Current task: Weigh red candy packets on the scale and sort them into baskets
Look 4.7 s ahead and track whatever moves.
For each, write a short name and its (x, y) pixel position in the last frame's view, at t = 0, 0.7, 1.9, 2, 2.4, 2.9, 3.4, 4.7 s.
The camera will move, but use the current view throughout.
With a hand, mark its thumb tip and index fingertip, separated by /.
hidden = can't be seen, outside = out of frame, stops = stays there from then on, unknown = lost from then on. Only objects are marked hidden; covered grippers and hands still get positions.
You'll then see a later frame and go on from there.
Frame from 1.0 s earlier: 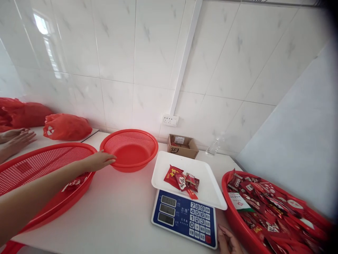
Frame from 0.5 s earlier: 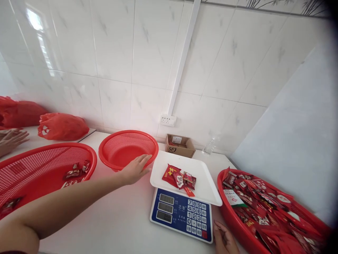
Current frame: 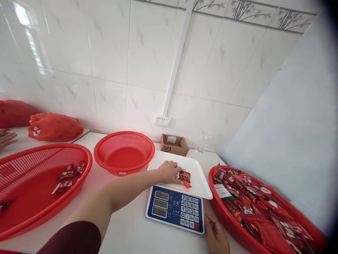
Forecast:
bunch of red candy packets with yellow lettering: (173, 174) (144, 146) (119, 161) stops
bunch of small red candy packets: (185, 178) (185, 178) (176, 159) (167, 150) (130, 160) stops
left hand: (185, 185)/(182, 171) (151, 146)/(148, 146) (181, 161)/(177, 158) (170, 152)/(167, 149) (136, 163)/(135, 162) (146, 188)/(149, 187) (146, 190)/(148, 188) (143, 186)/(147, 185)
right hand: (206, 218)/(205, 216) (207, 219)/(204, 216) (206, 219)/(204, 216) (206, 219)/(204, 216) (206, 218)/(204, 217) (236, 207)/(232, 201) (224, 200)/(217, 187) (182, 165)/(182, 165)

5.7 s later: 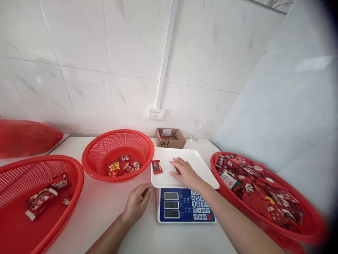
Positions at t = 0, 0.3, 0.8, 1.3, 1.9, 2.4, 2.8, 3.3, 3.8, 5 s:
small dark red candy packet: (157, 167) (154, 165) (215, 159) hidden hidden hidden hidden hidden hidden hidden
red candy packet with white label: hidden hidden hidden hidden hidden (250, 169) (237, 163) (172, 175) stops
red candy packet with oval logo: hidden hidden hidden hidden hidden hidden (243, 161) (190, 169) (191, 180) (191, 180)
right hand: (170, 172)/(169, 163) (154, 169)/(152, 161) (213, 161)/(208, 157) (248, 174)/(246, 168) (240, 177)/(240, 168) (248, 171)/(240, 167) (238, 163)/(236, 160) (187, 167)/(187, 166) (197, 174)/(193, 170) (250, 167)/(248, 165)

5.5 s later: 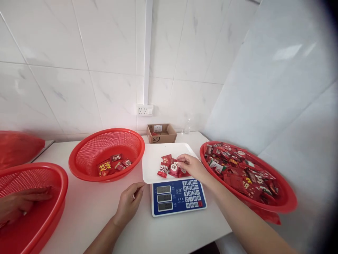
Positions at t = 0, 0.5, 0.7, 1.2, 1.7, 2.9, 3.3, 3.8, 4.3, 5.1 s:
small round red basket: (107, 154) (107, 154) (107, 154) (107, 154) (107, 154) (107, 172) (101, 184) (101, 183) (100, 185) (77, 159)
bunch of red candy packets with yellow lettering: (105, 167) (105, 167) (105, 167) (105, 167) hidden (100, 182) (96, 186) (95, 186) (94, 186) (43, 222)
bunch of small red candy packets: (119, 163) (119, 163) (119, 163) (119, 163) (119, 163) (112, 184) (106, 193) (105, 193) (104, 195) (4, 225)
left hand: (142, 188)/(145, 186) (143, 188)/(146, 186) (143, 189)/(146, 186) (137, 185)/(139, 182) (124, 176)/(122, 167) (69, 191)/(56, 179) (60, 192)/(53, 175) (62, 186)/(51, 181) (62, 182)/(54, 176) (60, 191)/(84, 172)
right hand: (179, 162)/(177, 160) (182, 164)/(176, 163) (204, 160)/(201, 157) (210, 192)/(207, 191) (211, 194)/(208, 192) (212, 196)/(207, 192) (210, 196)/(207, 193) stops

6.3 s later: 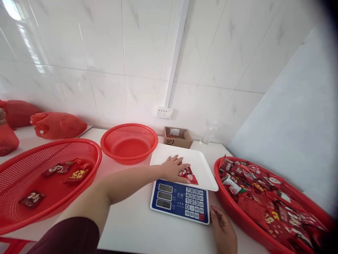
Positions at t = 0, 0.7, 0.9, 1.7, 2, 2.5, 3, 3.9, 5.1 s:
dark red candy packet with white print: (187, 169) (187, 169) (187, 169) (177, 150) hidden hidden hidden hidden hidden
red candy packet with oval logo: (191, 178) (191, 178) (191, 178) (180, 153) (159, 149) (135, 145) stops
red candy packet with round white label: (182, 171) hidden hidden hidden hidden (119, 153) stops
large red packet with gold characters: hidden hidden hidden hidden hidden (252, 204) (240, 191) (200, 168) (170, 167)
pair of small red candy packets: hidden hidden hidden hidden hidden hidden hidden (211, 158) (182, 169)
left hand: (190, 184)/(190, 165) (159, 140)/(156, 140) (155, 145)/(152, 140) (180, 155)/(179, 150) unknown
right hand: (212, 210)/(211, 207) (212, 210)/(210, 207) (212, 210)/(210, 206) (212, 211)/(210, 208) (213, 209)/(210, 207) (263, 203)/(261, 194) (247, 196)/(249, 186) (204, 156)/(205, 155) (179, 166)/(175, 165)

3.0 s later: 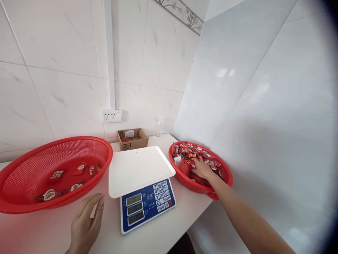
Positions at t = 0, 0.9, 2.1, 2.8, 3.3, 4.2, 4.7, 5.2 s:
large red packet with gold characters: (187, 167) (160, 164) (133, 176) stops
pair of small red candy packets: hidden (165, 152) (145, 173) (149, 174) stops
red and white patterned candy packet: hidden hidden hidden hidden (189, 165) (157, 160) (142, 167) (143, 165)
right hand: (192, 169)/(191, 160) (160, 152)/(161, 150) (142, 172)/(138, 171) (193, 166)/(188, 159) (195, 170)/(189, 164) (161, 159)/(161, 159) (148, 159)/(147, 159) (143, 162)/(142, 160)

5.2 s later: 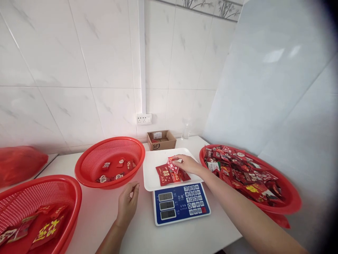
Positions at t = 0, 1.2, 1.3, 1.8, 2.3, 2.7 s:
small red candy packet: hidden hidden hidden hidden (239, 162) (214, 154)
right hand: (173, 162)/(172, 160) (175, 155)/(171, 151) (186, 154)/(182, 149) (237, 181)/(231, 176) (242, 164)/(235, 163) (212, 154)/(212, 152)

